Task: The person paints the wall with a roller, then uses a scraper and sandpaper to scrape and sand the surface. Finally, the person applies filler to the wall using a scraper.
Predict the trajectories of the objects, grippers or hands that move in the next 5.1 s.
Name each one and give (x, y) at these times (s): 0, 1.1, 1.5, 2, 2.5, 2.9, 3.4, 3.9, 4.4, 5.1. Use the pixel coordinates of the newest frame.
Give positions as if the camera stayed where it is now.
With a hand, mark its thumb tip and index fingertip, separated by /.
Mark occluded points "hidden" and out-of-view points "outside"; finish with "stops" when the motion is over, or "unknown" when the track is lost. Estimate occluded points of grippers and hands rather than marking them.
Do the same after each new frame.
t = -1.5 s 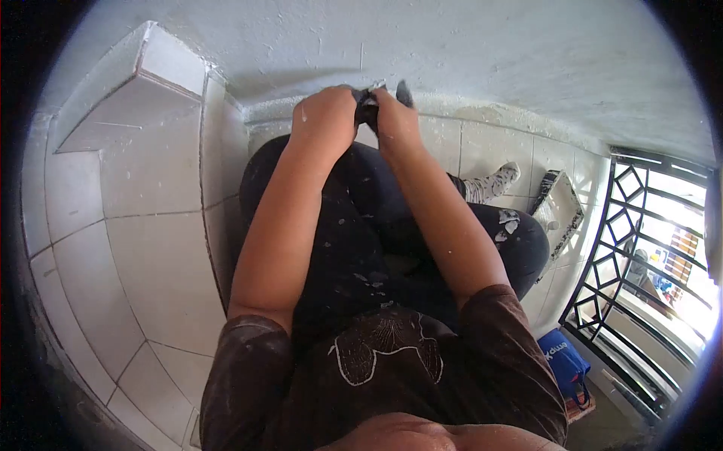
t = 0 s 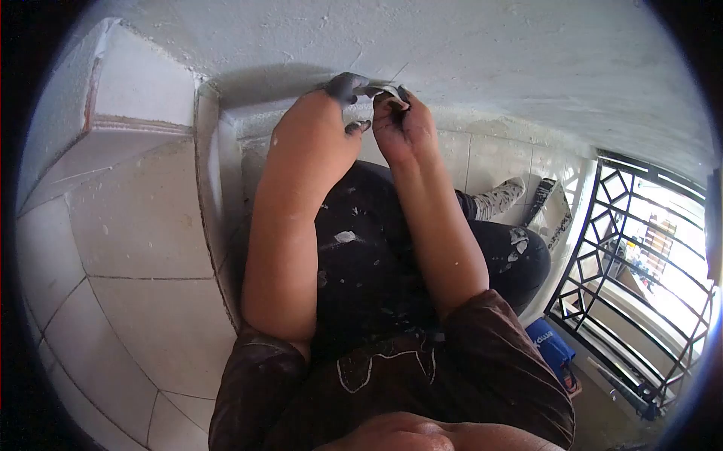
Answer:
small white scraper: (386, 91) (382, 96) (377, 104) (382, 94) (419, 68) (415, 70) (391, 80) (384, 86) (382, 88) (411, 82)
left hand: (356, 124)/(347, 90) (360, 128)/(355, 94) (368, 132)/(360, 91) (387, 142)/(363, 100) (389, 118)/(334, 96) (372, 87)/(330, 94) (380, 90)/(334, 106) (380, 86)/(337, 95) (381, 90)/(330, 87) (375, 88)/(325, 86)
right hand: (405, 87)/(401, 88) (391, 94)/(381, 93) (394, 100)/(381, 98) (389, 96)/(373, 97) (394, 101)/(402, 83) (382, 102)/(393, 78) (381, 105)/(386, 79) (383, 114)/(387, 93) (382, 114)/(384, 86) (392, 110)/(395, 95)

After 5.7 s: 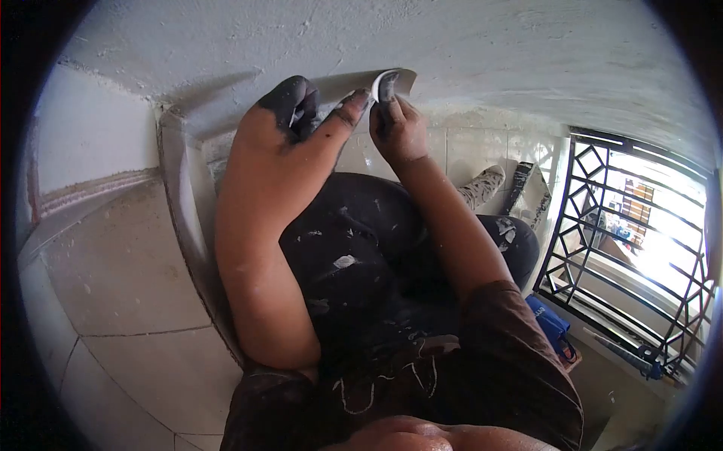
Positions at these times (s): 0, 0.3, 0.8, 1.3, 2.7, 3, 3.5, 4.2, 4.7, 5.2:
small white scraper: (389, 82) (380, 105) (363, 94) (348, 107) (495, 218) (505, 220) (496, 220) (496, 218) (494, 218) (484, 211)
left hand: (360, 106)/(299, 99) (358, 108)/(304, 103) (359, 106)/(298, 108) (360, 105)/(309, 116) (361, 115)/(356, 98) (464, 126)/(478, 130) (360, 147)/(370, 142) (359, 135)/(364, 125) (335, 160)/(332, 140) (327, 159)/(320, 138)
right hand: (372, 112)/(374, 97) (373, 120)/(373, 105) (368, 123)/(362, 90) (367, 131)/(356, 103) (499, 242)/(493, 231) (510, 241)/(502, 232) (497, 245)/(493, 233) (498, 243)/(494, 232) (498, 243)/(494, 230) (489, 238)/(486, 226)

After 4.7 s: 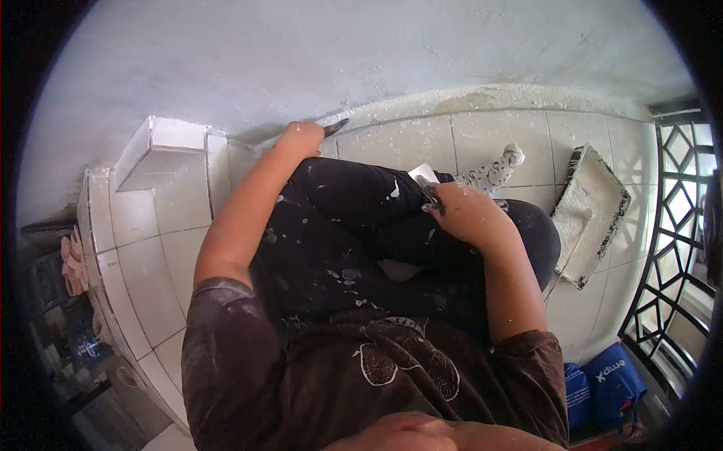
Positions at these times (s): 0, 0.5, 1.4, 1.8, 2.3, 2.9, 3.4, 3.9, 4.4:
left hand: (313, 149)/(313, 137) (313, 150)/(311, 137) (314, 149)/(311, 137) (322, 152)/(316, 139) (323, 153)/(317, 141) (324, 153)/(316, 139) (321, 153)/(314, 139) (326, 150)/(315, 136) (328, 150)/(314, 136)

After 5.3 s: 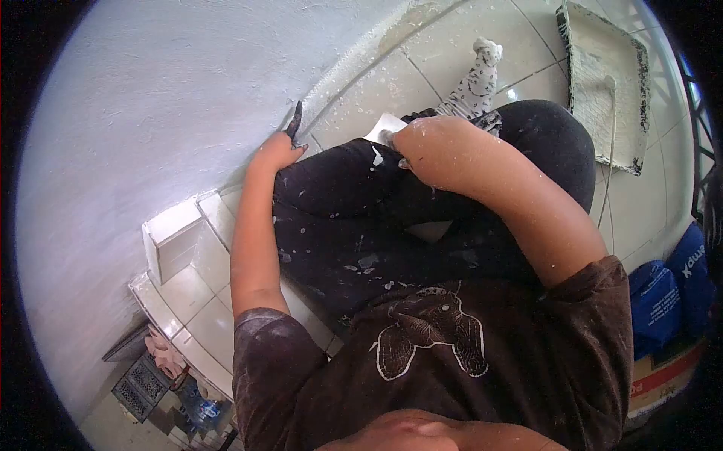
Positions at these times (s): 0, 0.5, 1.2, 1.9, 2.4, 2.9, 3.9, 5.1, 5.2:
left hand: (306, 148)/(288, 147) (305, 148)/(288, 146) (309, 147)/(290, 144) (295, 134)/(283, 128) (291, 133)/(282, 118) (262, 124)/(275, 122) (326, 76)/(325, 73) (316, 77)/(315, 76) (316, 77)/(316, 75)
right hand: (416, 151)/(411, 150) (411, 157)/(409, 147) (410, 156)/(406, 148) (405, 164)/(402, 149) (404, 163)/(402, 148) (408, 165)/(406, 150) (399, 158)/(405, 141) (406, 163)/(410, 143) (405, 163)/(409, 142)

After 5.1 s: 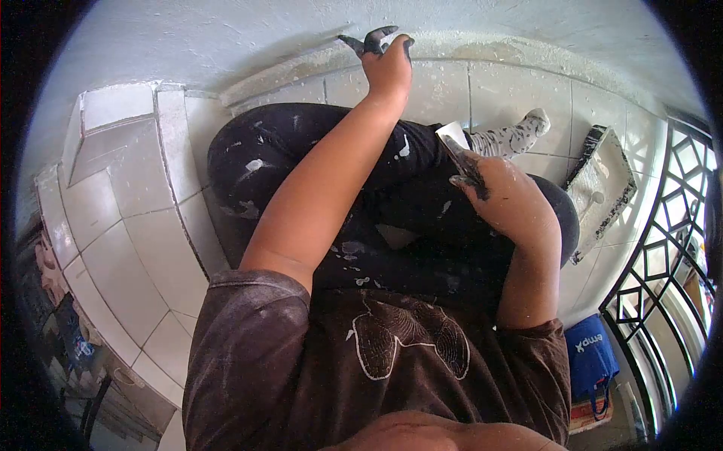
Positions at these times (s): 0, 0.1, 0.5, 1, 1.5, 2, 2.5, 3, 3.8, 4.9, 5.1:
left hand: (402, 36)/(397, 32) (403, 36)/(399, 33) (403, 37)/(400, 36) (404, 38)/(401, 38) (411, 39)/(399, 39) (418, 44)/(411, 44) (399, 41)/(392, 40) (406, 41)/(392, 36) (402, 41)/(395, 39) stops

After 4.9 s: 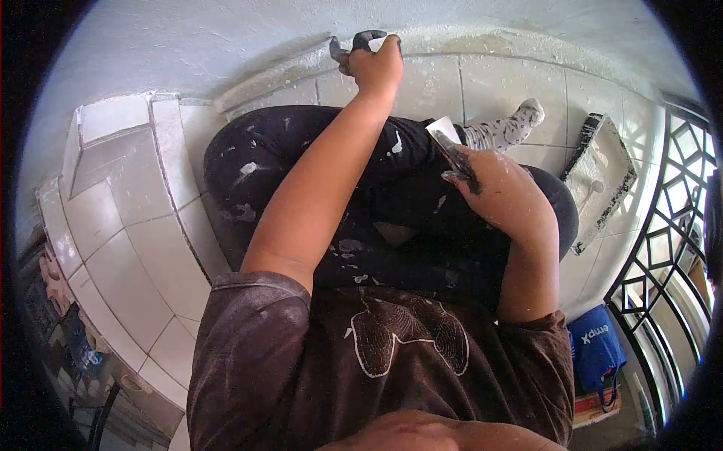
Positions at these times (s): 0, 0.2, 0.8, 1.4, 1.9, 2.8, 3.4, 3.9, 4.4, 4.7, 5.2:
small white scraper: (443, 132) (443, 132) (443, 132) (443, 132) (444, 132) (447, 133) (452, 134) (455, 139) (458, 141) (480, 99) hidden
left hand: (390, 37)/(381, 37) (394, 38)/(385, 37) (387, 38)/(379, 39) (381, 36)/(371, 39) (383, 37)/(372, 38) (433, 60)/(428, 47) (377, 28)/(375, 26) (382, 26)/(379, 24) (377, 29)/(375, 25) (378, 23)/(382, 20) (419, 23)/(429, 20)
right hand: (454, 181)/(464, 163) (455, 180)/(464, 162) (455, 181)/(463, 163) (456, 178)/(466, 166) (457, 177)/(468, 166) (459, 179)/(461, 160) (459, 178)/(460, 158) (462, 179)/(462, 164) (463, 182)/(466, 169) (496, 134)/(496, 132) (496, 20)/(494, 20)

